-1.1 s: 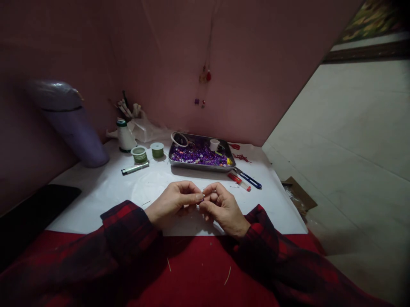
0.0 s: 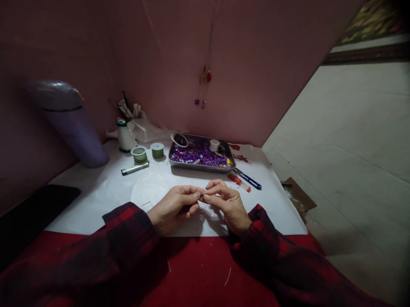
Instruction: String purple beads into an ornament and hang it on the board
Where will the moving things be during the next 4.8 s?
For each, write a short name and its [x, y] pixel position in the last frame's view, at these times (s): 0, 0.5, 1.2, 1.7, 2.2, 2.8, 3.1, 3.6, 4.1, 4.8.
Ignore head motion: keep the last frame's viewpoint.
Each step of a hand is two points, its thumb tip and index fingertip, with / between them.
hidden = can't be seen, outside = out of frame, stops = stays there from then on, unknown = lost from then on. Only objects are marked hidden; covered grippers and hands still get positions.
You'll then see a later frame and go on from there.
right hand: [205, 198]/[206, 198] [215, 186]/[215, 190] [221, 192]/[221, 194] [214, 195]/[215, 199] [215, 187]/[218, 190] [214, 195]/[212, 197] [211, 198]/[212, 203] [211, 196]/[209, 197] [212, 200]/[209, 203] [212, 201]/[208, 204]

